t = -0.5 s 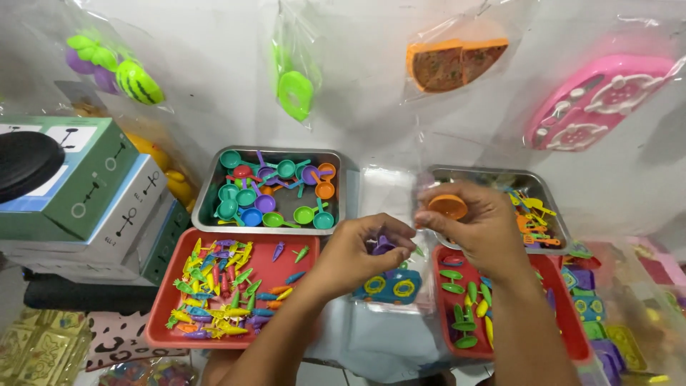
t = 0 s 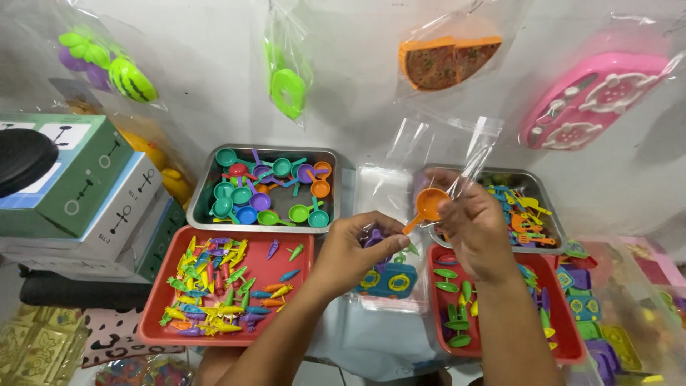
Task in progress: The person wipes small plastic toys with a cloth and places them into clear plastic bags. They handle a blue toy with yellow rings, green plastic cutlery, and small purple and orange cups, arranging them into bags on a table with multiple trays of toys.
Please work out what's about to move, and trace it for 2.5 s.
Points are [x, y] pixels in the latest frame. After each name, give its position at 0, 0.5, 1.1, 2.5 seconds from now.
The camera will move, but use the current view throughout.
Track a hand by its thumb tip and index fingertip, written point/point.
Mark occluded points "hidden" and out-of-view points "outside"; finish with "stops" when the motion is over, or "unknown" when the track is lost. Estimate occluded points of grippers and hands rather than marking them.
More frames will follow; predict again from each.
small orange toy cup: [431, 204] [416, 198] [401, 198] [391, 211]
small purple toy cup: [375, 239] [373, 242] [366, 235] [362, 221]
blue toy stove with yellow rings: [386, 281] [384, 283] [386, 271] [379, 252]
left hand: [408, 246]/[406, 233] [398, 229]/[400, 223] [400, 234]/[397, 218] [384, 217]/[377, 194]
right hand: [446, 198]/[434, 172] [448, 190]/[446, 173] [418, 202]/[422, 187] [384, 243]/[388, 203]

